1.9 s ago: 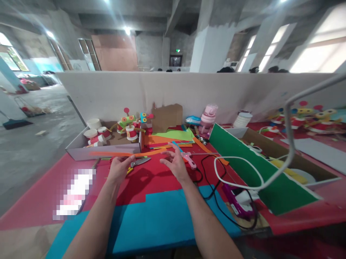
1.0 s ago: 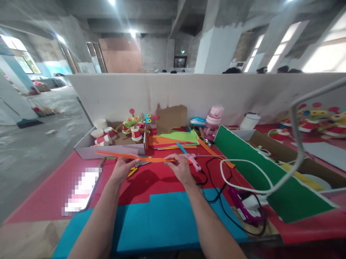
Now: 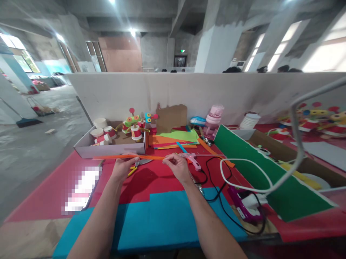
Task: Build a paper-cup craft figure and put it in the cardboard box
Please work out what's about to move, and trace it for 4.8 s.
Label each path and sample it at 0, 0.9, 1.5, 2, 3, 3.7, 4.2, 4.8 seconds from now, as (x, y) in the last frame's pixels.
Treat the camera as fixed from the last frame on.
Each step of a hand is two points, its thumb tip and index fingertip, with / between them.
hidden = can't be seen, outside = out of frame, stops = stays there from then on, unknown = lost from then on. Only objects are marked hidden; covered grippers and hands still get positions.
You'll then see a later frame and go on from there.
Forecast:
left hand: (139, 158)/(137, 156) (141, 156)/(139, 157) (142, 156)/(139, 158) (143, 157)/(142, 159) (142, 156)/(142, 158) (145, 157)/(144, 159) stops
right hand: (164, 160)/(165, 162) (165, 158)/(168, 161) (163, 164)/(161, 162) (164, 165)/(162, 166) (158, 165)/(157, 162) (158, 163)/(156, 164) (156, 161)/(154, 162) (153, 160)/(152, 160)

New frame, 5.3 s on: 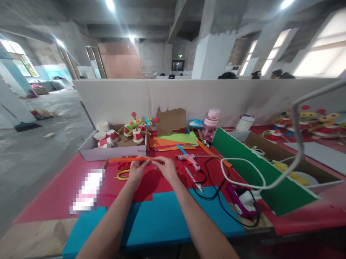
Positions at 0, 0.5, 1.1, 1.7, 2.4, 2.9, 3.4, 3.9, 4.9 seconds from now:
orange paper strip: (134, 159) (136, 158) (130, 156) (156, 161) (174, 157) (178, 158) (179, 156) (183, 158) (180, 161)
left hand: (150, 159)/(150, 160) (152, 161)/(150, 162) (145, 158)/(144, 160) (158, 161)/(156, 164) (143, 155)/(142, 158) (147, 156)/(146, 159) (158, 164)/(156, 166) (158, 163)/(158, 168) (159, 164)/(158, 165)
right hand: (153, 161)/(153, 160) (152, 162)/(151, 162) (166, 164)/(165, 165) (158, 160)/(156, 161) (172, 155)/(172, 161) (168, 157)/(167, 158) (164, 160)/(163, 163) (164, 159)/(163, 164) (161, 161)/(160, 165)

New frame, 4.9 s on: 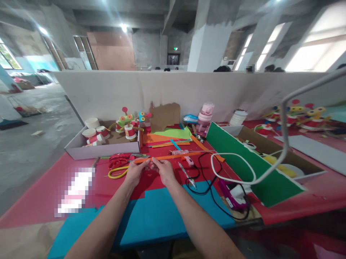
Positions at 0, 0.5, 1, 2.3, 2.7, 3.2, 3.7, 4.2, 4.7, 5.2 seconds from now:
orange paper strip: (172, 157) (162, 157) (162, 158) (152, 157) (145, 155) (143, 150) (157, 159) (145, 157) (138, 152) (156, 158)
left hand: (150, 161)/(150, 162) (150, 160)/(150, 161) (148, 159)/(147, 161) (141, 157)/(139, 166) (134, 155)/(131, 163) (136, 152)/(138, 157) (150, 160)/(149, 164) (141, 157)/(138, 164) (134, 154)/(133, 160) (146, 159)/(145, 165)
right hand: (153, 158)/(152, 161) (154, 157)/(154, 160) (154, 157)/(154, 161) (159, 155)/(159, 160) (172, 149)/(173, 154) (159, 153)/(155, 157) (154, 158)/(153, 162) (168, 150)/(169, 156) (162, 154)/(162, 153) (157, 157)/(157, 161)

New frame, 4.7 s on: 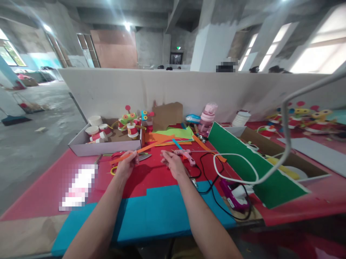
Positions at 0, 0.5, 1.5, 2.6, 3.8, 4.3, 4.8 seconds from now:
orange paper strip: (142, 150) (159, 156) (169, 154) (153, 167) (127, 153) stops
left hand: (137, 152)/(136, 158) (149, 157)/(148, 163) (143, 155)/(141, 161) (151, 173)/(149, 178) (124, 151)/(121, 154) (158, 136)/(159, 138) (172, 136)/(171, 132)
right hand: (165, 153)/(164, 152) (160, 155)/(160, 159) (163, 154)/(162, 159) (159, 157)/(161, 163) (162, 154)/(159, 158) (160, 155)/(157, 159) (160, 155)/(157, 161)

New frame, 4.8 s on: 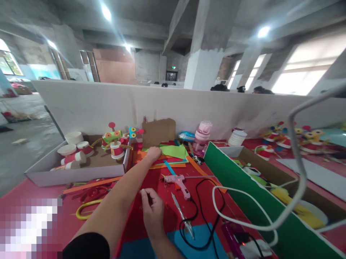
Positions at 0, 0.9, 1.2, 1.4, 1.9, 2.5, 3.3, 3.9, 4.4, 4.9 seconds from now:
lime green paper sheet: (169, 151) (161, 133) (132, 191) (122, 241) (124, 234) stops
pink hot glue gun: (179, 182) (179, 182) (179, 182) (179, 182) (179, 182) (181, 181) (172, 183) (178, 184) stops
left hand: (163, 156)/(162, 152) (145, 135)/(148, 132) (113, 214)/(126, 201) outside/(123, 249) outside/(122, 249) stops
right hand: (143, 191)/(139, 197) (149, 186)/(144, 191) (168, 215)/(160, 208) outside (180, 203)/(180, 202) (189, 191)/(192, 189) (175, 193)/(180, 189) (182, 196)/(186, 193) (181, 189)/(188, 189) (165, 165)/(167, 164)

